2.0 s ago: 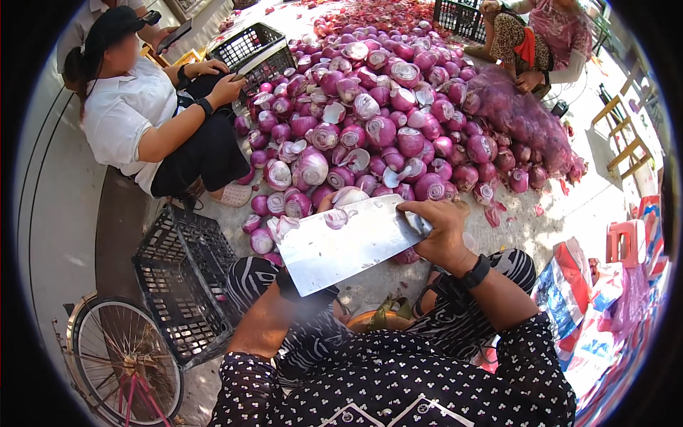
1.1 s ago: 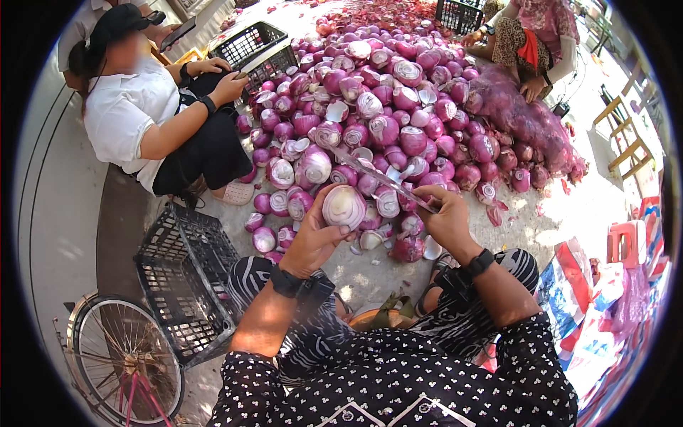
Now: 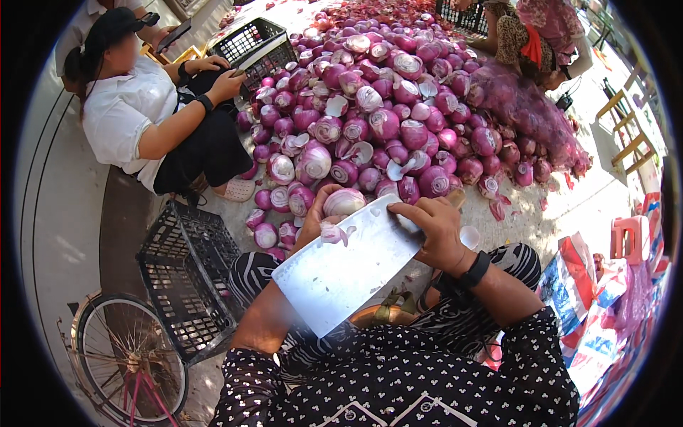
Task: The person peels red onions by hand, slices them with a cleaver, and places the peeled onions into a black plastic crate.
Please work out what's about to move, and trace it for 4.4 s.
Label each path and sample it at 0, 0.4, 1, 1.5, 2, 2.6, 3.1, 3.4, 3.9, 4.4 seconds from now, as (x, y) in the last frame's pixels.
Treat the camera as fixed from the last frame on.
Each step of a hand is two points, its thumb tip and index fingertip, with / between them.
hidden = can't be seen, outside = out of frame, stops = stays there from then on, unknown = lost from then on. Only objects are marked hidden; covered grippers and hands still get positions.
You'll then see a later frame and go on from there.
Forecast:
steel cleaver: (350, 263) (360, 228) (376, 186) (362, 235) (364, 242) (359, 251) (371, 223) (368, 231) (380, 203) (401, 178)
smaller red onion: (344, 206) (336, 202) (351, 200) (345, 194) (355, 201) (356, 197) (353, 198) (351, 194) (269, 208) (183, 223)
left hand: (350, 219)/(342, 188) (328, 204)/(342, 191) (348, 222)/(347, 177) (341, 211)/(343, 181) (353, 219)/(357, 191) (356, 214)/(356, 185) (349, 210)/(353, 189) (354, 211)/(348, 187) (365, 224)/(351, 187) (196, 232)/(172, 210)
right hand: (407, 237)/(394, 209) (415, 220)/(401, 188) (417, 208)/(411, 186) (414, 225)/(406, 195) (413, 219)/(405, 191) (414, 228)/(402, 199) (418, 218)/(411, 191) (420, 220)/(408, 192) (424, 214)/(414, 188) (434, 207)/(427, 189)

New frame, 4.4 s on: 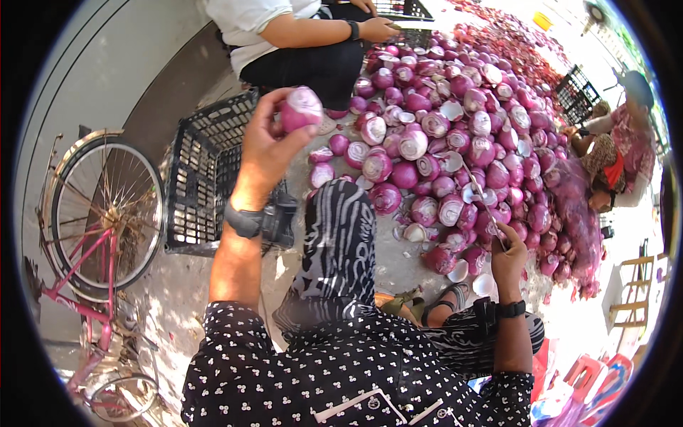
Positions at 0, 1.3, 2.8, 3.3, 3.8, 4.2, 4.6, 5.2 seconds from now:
steel cleaver: (482, 203) (441, 230) (423, 242) (423, 246) (443, 233) (421, 257) (452, 223) (415, 256)
large red onion: hidden hidden (447, 187) (449, 199) (448, 197) (444, 208) (439, 251) (436, 210)
left hand: (312, 127)/(295, 91) (322, 192)/(320, 194) (448, 211)/(456, 179) (451, 217)/(458, 187) (437, 225)/(455, 198) (431, 226)/(448, 188) (416, 246)/(442, 218) (441, 230)/(435, 189)
right hand: (493, 241)/(496, 224) (469, 267)/(473, 245) (467, 264)/(482, 226) (467, 258)/(480, 229) (472, 261)/(491, 224) (467, 265)/(481, 230) (480, 259)/(492, 225) (458, 269)/(470, 237)

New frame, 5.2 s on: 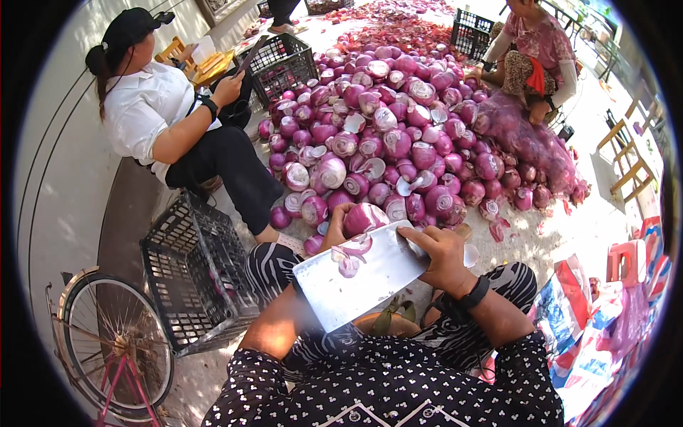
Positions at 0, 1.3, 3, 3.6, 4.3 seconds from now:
steel cleaver: (363, 272) (371, 246) (382, 224) (366, 260) (382, 216)
large red onion: (365, 222) (366, 209) hidden (364, 218) (364, 240)
left hand: (377, 238)/(357, 205) (357, 223)/(352, 199) (367, 237)/(359, 202) (365, 230)/(359, 203) (363, 251)/(362, 208)
right hand: (413, 262)/(402, 231) (420, 250)/(411, 215) (423, 239)/(420, 205) (414, 249)/(406, 221) (425, 232)/(419, 202)

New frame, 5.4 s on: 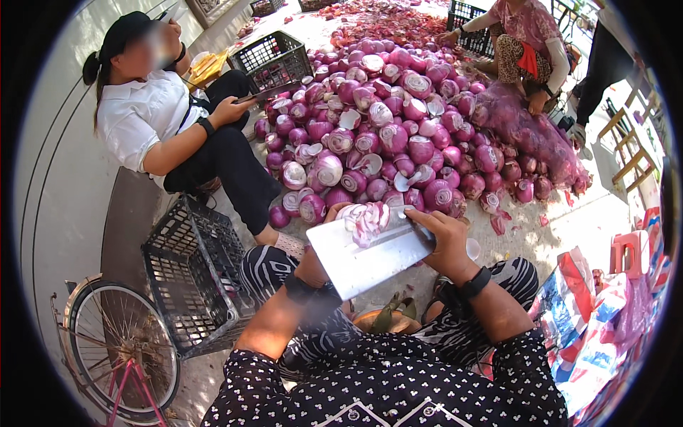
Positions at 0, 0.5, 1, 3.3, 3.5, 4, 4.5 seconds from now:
steel cleaver: (371, 250) (383, 185) (376, 216) (359, 274) (356, 275) (392, 217) (360, 282)
large red onion: (363, 219) (350, 208) (347, 221) (370, 220) (369, 220) (357, 228) (365, 224)
left hand: (358, 234)/(356, 204) (324, 213)/(347, 193) (336, 220)/(354, 199) (387, 237)/(364, 202) (379, 232)/(361, 201) (368, 250)/(359, 202) (377, 241)/(356, 202)
right hand: (417, 243)/(410, 211) (416, 229)/(411, 209) (417, 240)/(410, 212) (407, 257)/(404, 227) (407, 259)/(398, 228) (427, 237)/(426, 206) (409, 263)/(401, 236)

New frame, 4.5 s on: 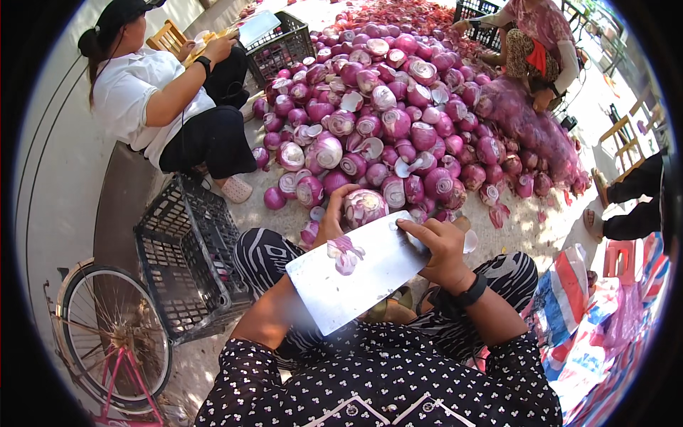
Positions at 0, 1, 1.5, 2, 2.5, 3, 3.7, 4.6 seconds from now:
steel cleaver: (357, 270) (359, 258) (352, 264) (355, 261) (357, 256) (361, 257) (363, 255) (353, 266)
left hand: (376, 227)/(355, 186) (370, 222)/(346, 187) (372, 225)/(345, 186) (364, 225)/(340, 187) (363, 222)/(345, 192) (369, 228)/(352, 194) (368, 234)/(358, 199) (366, 237)/(353, 184)
right hand: (408, 252)/(401, 223) (410, 244)/(403, 218) (406, 245)/(398, 223) (406, 249)/(398, 219) (409, 242)/(400, 215) (412, 237)/(401, 213) (413, 234)/(402, 210) (404, 244)/(398, 219)

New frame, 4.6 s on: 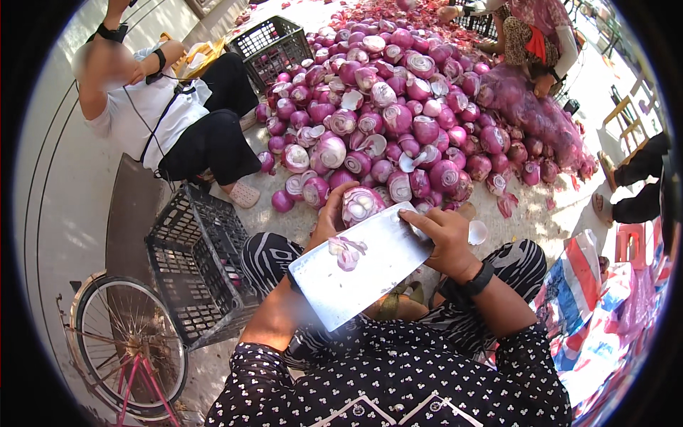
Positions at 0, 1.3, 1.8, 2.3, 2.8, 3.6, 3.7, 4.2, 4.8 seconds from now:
steel cleaver: (361, 264) (360, 253) (363, 243) (386, 194) (364, 248) (372, 229) (362, 238) (361, 233) (351, 249)
large red onion: (363, 207) (365, 207) (357, 208) (339, 199) (357, 203) (351, 185) (350, 189) (354, 193) (362, 198)
left hand: (372, 234)/(357, 182) (378, 222)/(353, 189) (379, 222)/(348, 193) (346, 208)/(336, 179) (362, 210)/(352, 186) (358, 212)/(356, 180) (355, 209)/(353, 184) (355, 202)/(362, 181) (371, 220)/(349, 187)
right hand: (411, 239)/(403, 215) (414, 239)/(405, 212) (413, 235)/(406, 207) (424, 223)/(422, 193) (417, 236)/(408, 206) (422, 226)/(415, 193) (415, 229)/(406, 198) (411, 220)/(405, 194) (410, 236)/(396, 209)

